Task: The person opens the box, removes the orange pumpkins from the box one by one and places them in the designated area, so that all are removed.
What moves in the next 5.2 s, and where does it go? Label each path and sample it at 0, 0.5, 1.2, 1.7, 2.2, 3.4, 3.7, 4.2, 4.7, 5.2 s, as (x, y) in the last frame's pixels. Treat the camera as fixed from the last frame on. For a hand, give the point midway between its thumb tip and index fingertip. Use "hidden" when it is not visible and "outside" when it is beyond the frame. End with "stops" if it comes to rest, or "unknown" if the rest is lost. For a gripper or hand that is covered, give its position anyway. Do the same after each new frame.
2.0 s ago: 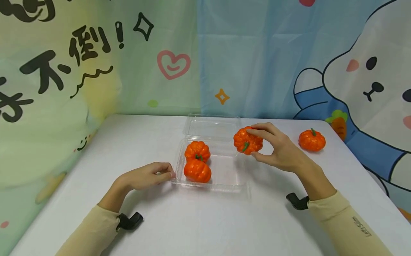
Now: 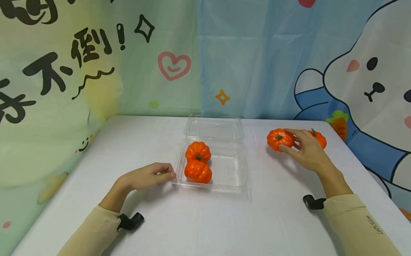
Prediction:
right hand: (286, 139) (288, 141) (289, 143) (289, 143) (284, 138) (240, 140) (231, 140) (217, 147) (211, 152) (208, 154)

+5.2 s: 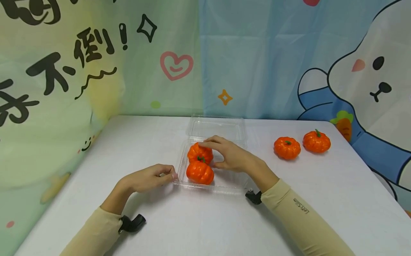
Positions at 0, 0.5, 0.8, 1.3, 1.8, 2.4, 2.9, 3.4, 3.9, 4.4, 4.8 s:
small orange pumpkin: (200, 153) (201, 154) (202, 153) (207, 147) (220, 142) (233, 137) (241, 136) (256, 136) (273, 138) (294, 142) (307, 147)
right hand: (210, 155) (209, 155) (210, 154) (215, 148) (227, 143) (240, 140) (248, 139) (263, 140) (280, 142) (299, 144) (313, 150)

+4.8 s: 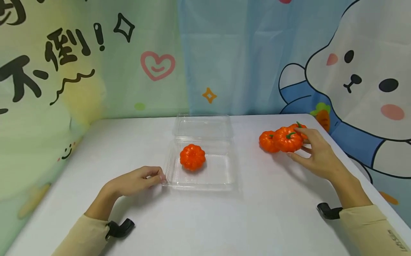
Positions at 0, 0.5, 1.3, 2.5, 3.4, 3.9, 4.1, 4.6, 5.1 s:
small orange pumpkin: (288, 139) (298, 144) (301, 151) (298, 154) stops
right hand: (295, 142) (304, 147) (306, 152) (283, 138) (258, 134) (247, 136) (244, 136) (236, 137) (228, 139)

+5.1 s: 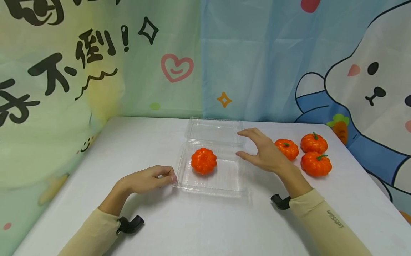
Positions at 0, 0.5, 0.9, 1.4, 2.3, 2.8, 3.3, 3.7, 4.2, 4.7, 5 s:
small orange pumpkin: (204, 161) (204, 161) (204, 161) (204, 161) (204, 161) (203, 162) (203, 164) (205, 165) (211, 166) (215, 161) (220, 154)
right hand: (242, 144) (235, 145) (229, 147) (223, 147) (204, 154) (201, 161) (200, 165) (202, 163) (211, 164) (216, 159) (222, 154)

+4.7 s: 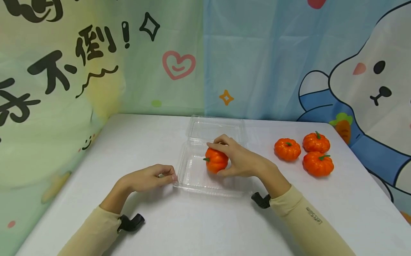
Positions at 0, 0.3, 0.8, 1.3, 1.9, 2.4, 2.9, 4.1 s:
small orange pumpkin: (216, 160) (221, 153) (230, 145) (246, 138) (269, 130) (282, 126) (290, 125) (291, 131)
right hand: (218, 159) (224, 154) (234, 146) (248, 139) (270, 131) (284, 126) (291, 125) (296, 131)

